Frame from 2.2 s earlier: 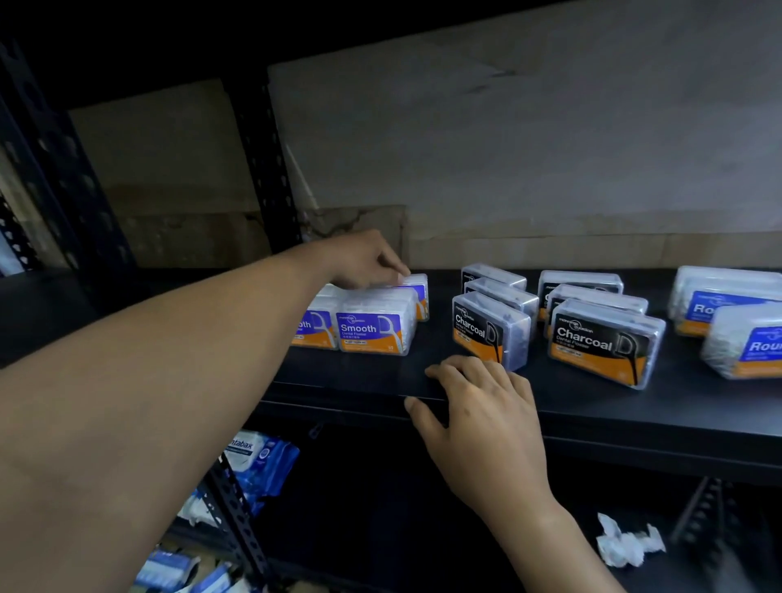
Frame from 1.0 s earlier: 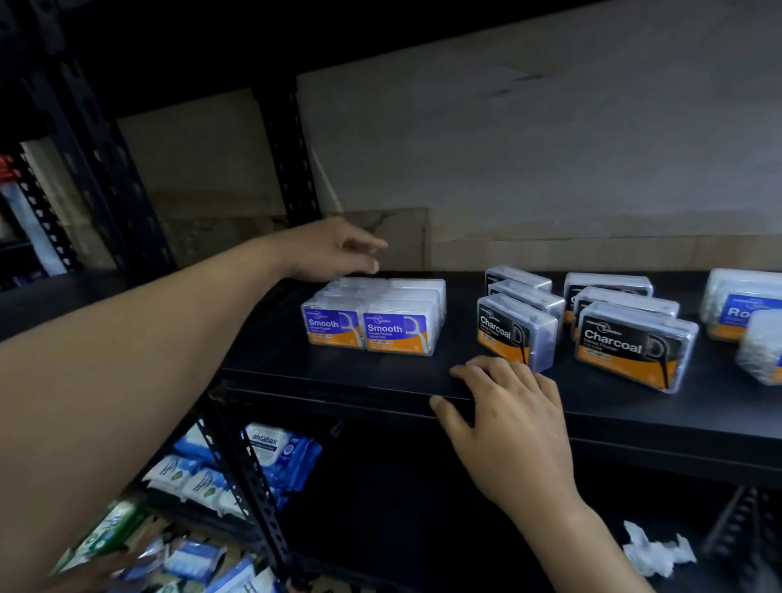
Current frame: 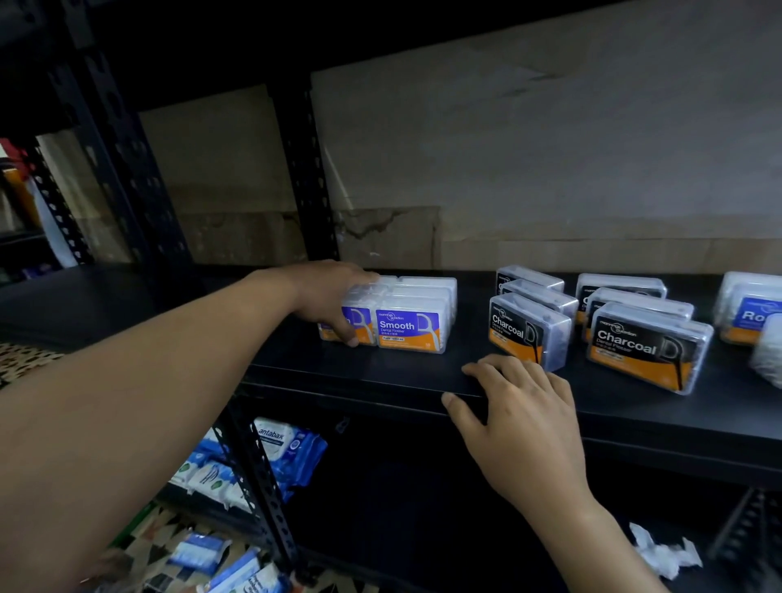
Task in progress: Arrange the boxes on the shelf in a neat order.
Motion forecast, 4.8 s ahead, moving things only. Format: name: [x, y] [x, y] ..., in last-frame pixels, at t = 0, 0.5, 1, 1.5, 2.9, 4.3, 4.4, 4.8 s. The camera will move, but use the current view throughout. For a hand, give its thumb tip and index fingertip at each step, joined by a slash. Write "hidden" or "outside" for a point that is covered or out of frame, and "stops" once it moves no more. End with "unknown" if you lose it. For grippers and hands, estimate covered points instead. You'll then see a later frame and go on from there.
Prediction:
left hand: [356, 343]/[376, 269] [359, 342]/[376, 269] [373, 344]/[383, 271] [438, 329]/[437, 278] [543, 348]/[539, 302] [554, 336]/[540, 262] [550, 333]/[540, 259] [541, 336]/[542, 284]
right hand: [453, 395]/[470, 374] [453, 396]/[470, 376] [454, 396]/[471, 376] [523, 405]/[526, 387] [627, 422]/[619, 403] stops

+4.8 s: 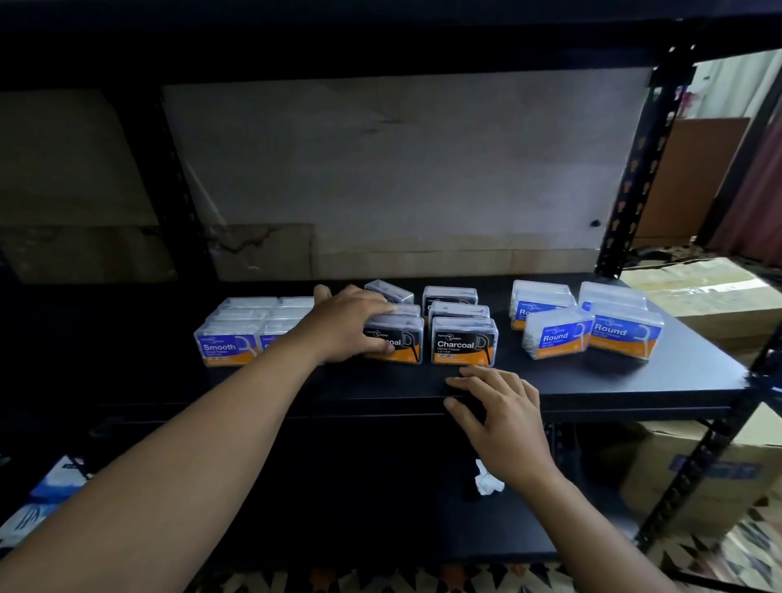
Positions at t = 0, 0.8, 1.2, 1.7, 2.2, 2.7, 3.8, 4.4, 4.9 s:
left hand: [396, 343]/[396, 300] [400, 345]/[396, 302] [389, 289]/[387, 269] [393, 296]/[402, 285] [395, 295]/[403, 290] [394, 296]/[402, 292] [398, 351]/[397, 290] [396, 352]/[396, 292] [395, 353]/[404, 293]

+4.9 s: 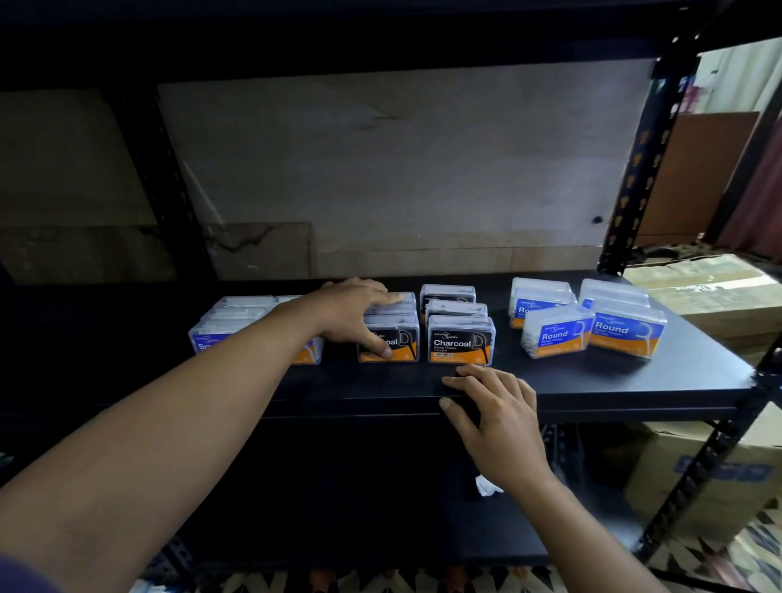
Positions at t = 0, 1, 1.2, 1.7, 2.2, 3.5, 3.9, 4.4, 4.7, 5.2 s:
left hand: [391, 353]/[401, 292] [446, 333]/[444, 289] [470, 339]/[467, 297] [470, 337]/[468, 300] [461, 337]/[461, 300] [448, 293]/[457, 287] [443, 295]/[455, 290] [444, 295]/[455, 293] [443, 295]/[455, 293] [453, 292]/[459, 286]
right hand: [447, 400]/[447, 382] [505, 399]/[498, 385] [516, 399]/[511, 383] [512, 399]/[508, 384] [512, 400]/[510, 385] [489, 390]/[486, 373] [488, 390]/[487, 374] [488, 391]/[487, 374] [488, 390]/[487, 375] [499, 396]/[493, 375]

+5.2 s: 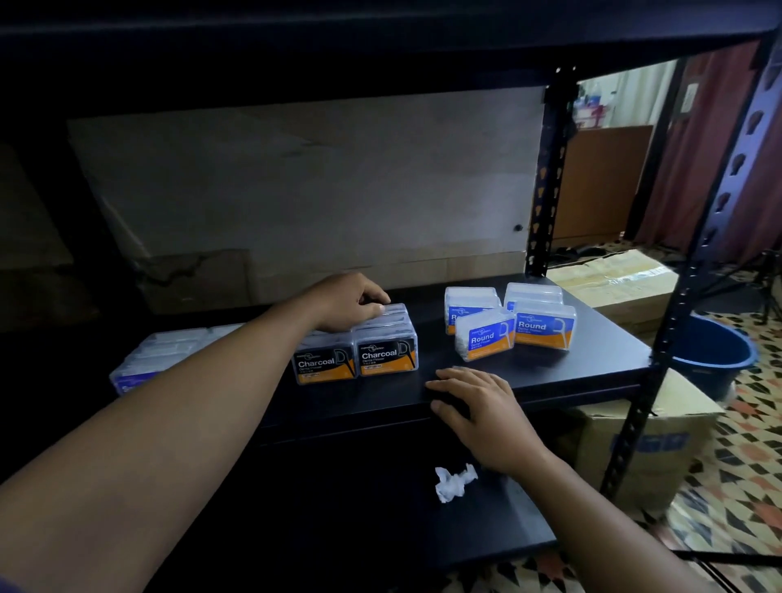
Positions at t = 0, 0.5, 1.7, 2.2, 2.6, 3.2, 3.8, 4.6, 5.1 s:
left hand: [384, 306]/[390, 300] [484, 327]/[478, 298] [479, 336]/[488, 306] [499, 350]/[479, 296] [493, 341]/[480, 301] [496, 351]/[483, 307] [497, 284]/[478, 267] [467, 300]/[474, 296] [469, 300]/[477, 297]
right hand: [433, 401]/[427, 382] [531, 396]/[528, 376] [530, 386]/[529, 369] stops

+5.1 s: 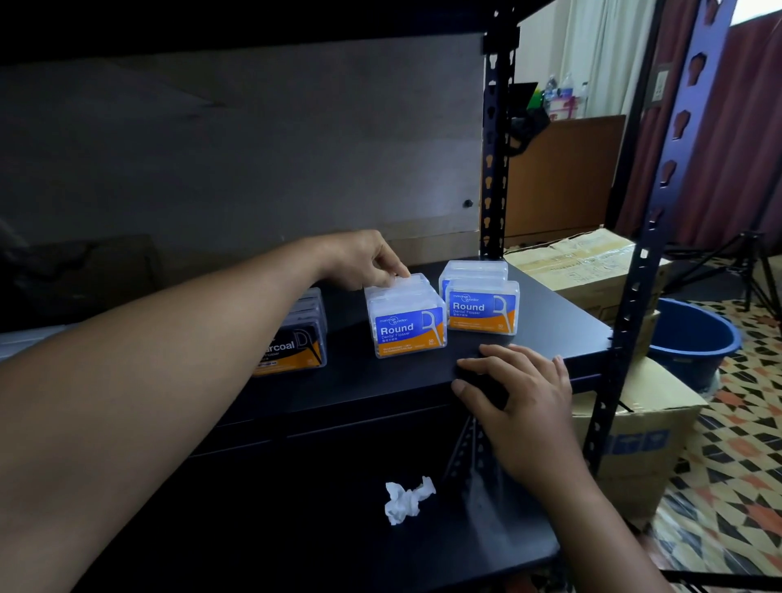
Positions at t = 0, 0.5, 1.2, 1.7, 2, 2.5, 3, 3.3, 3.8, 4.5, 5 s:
left hand: [395, 280]/[408, 276] [411, 333]/[407, 267] [409, 340]/[406, 274] [405, 341]/[401, 275] [440, 294]/[434, 251] [488, 300]/[476, 271] [489, 299]/[476, 266] [488, 300]/[474, 269] [491, 305]/[473, 274] [489, 306]/[473, 273] [470, 256]/[470, 252]
right hand: [457, 382]/[459, 362] [456, 383]/[459, 363] [457, 382]/[459, 360] [490, 382]/[494, 358] [495, 381]/[497, 357] [496, 378]/[497, 354] [494, 379]/[496, 356] [496, 376]/[497, 357] [494, 376]/[496, 356] [496, 379]/[496, 357] [507, 373]/[509, 354]

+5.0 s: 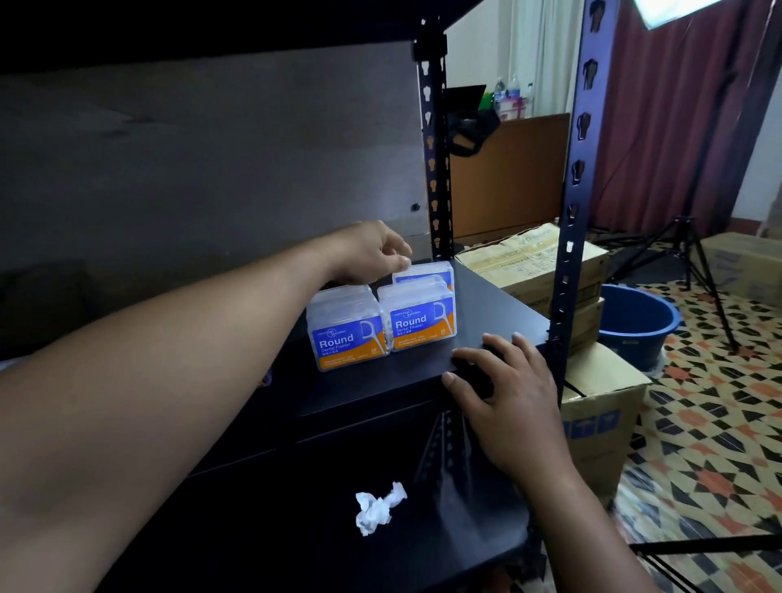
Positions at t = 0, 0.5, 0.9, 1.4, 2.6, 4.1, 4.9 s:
Round floss pick box: [341, 296] [341, 296] [341, 296] [341, 296] hidden [341, 294] [321, 300]
Round floss pick box: [424, 274] [415, 275] [408, 278] [410, 279] [408, 277] [396, 281] [396, 281]
left hand: [411, 261]/[413, 256] [399, 275]/[411, 270] [389, 278]/[401, 273] [409, 274]/[423, 268] [419, 310]/[405, 275] [360, 338]/[349, 281] [320, 327]/[316, 296]
right hand: [450, 375]/[454, 355] [447, 373]/[454, 355] [446, 375]/[454, 356] [447, 374]/[454, 355] [447, 375]/[453, 355] [423, 385]/[424, 361] [387, 420]/[392, 392]

